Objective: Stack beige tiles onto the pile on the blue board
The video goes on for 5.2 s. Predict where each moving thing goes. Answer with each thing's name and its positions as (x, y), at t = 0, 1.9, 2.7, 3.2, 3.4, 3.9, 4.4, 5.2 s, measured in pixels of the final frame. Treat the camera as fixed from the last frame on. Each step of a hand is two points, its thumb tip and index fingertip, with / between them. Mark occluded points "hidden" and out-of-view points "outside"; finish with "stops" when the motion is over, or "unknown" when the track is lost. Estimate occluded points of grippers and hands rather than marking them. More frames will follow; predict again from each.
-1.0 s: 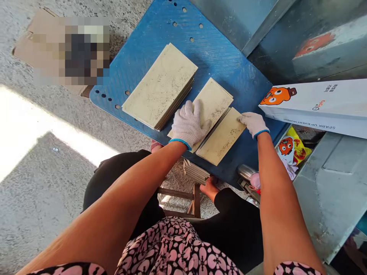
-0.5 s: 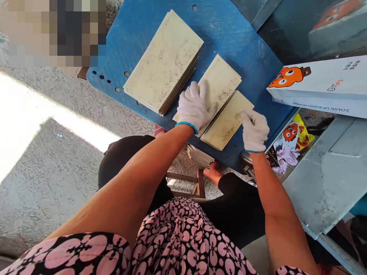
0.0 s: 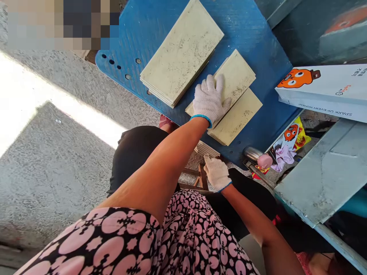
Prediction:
beige tile with dark speckles: hidden hidden (247, 118) (239, 115) stops

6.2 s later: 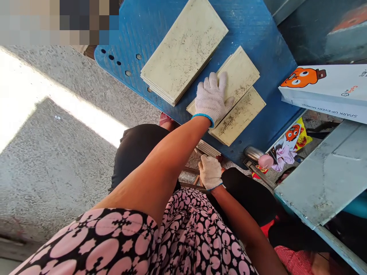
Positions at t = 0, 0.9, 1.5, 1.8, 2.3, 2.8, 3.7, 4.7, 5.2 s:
beige rectangular tile: hidden (215, 155) (243, 121) (240, 120) (236, 119) (241, 116) (241, 116) (241, 116) hidden
right hand: (201, 163)/(202, 163) (234, 154)/(228, 150) (266, 104)/(265, 102) unknown

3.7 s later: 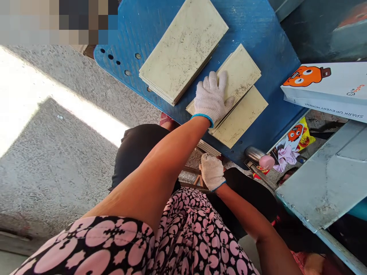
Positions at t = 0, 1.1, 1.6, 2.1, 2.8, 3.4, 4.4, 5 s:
beige rectangular tile: hidden (233, 149) hidden hidden (247, 115) (245, 115) stops
right hand: (204, 162)/(204, 158) (254, 149)/(246, 142) unknown

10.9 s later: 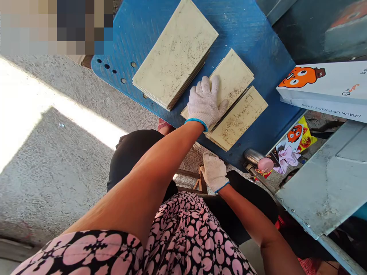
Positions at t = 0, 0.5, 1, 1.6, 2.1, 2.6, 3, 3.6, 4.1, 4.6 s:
beige rectangular tile: hidden hidden hidden hidden (200, 160) (235, 147) (244, 125) (239, 121) stops
right hand: (202, 167)/(206, 154) (202, 167)/(205, 154) (202, 164)/(198, 162) (202, 166)/(194, 165) (209, 166)/(200, 160) (264, 141)/(256, 130) (268, 108)/(268, 104) (260, 101)/(256, 100) (262, 101)/(260, 99) (259, 102)/(261, 100)

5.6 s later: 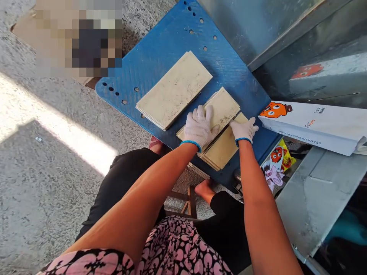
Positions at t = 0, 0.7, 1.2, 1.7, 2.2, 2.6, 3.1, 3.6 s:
left hand: (217, 128)/(209, 108) (217, 128)/(210, 107) (221, 130)/(211, 107) (217, 131)/(211, 107) (218, 129)/(211, 107) (218, 129)/(211, 107) (218, 131)/(211, 107) (224, 130)/(211, 107)
right hand: (228, 122)/(253, 120) (228, 122)/(248, 120) (228, 122)/(249, 120) (204, 178)/(201, 178) (195, 184)/(196, 179) (192, 186)/(192, 184) (194, 185)/(191, 182) (223, 177)/(220, 175)

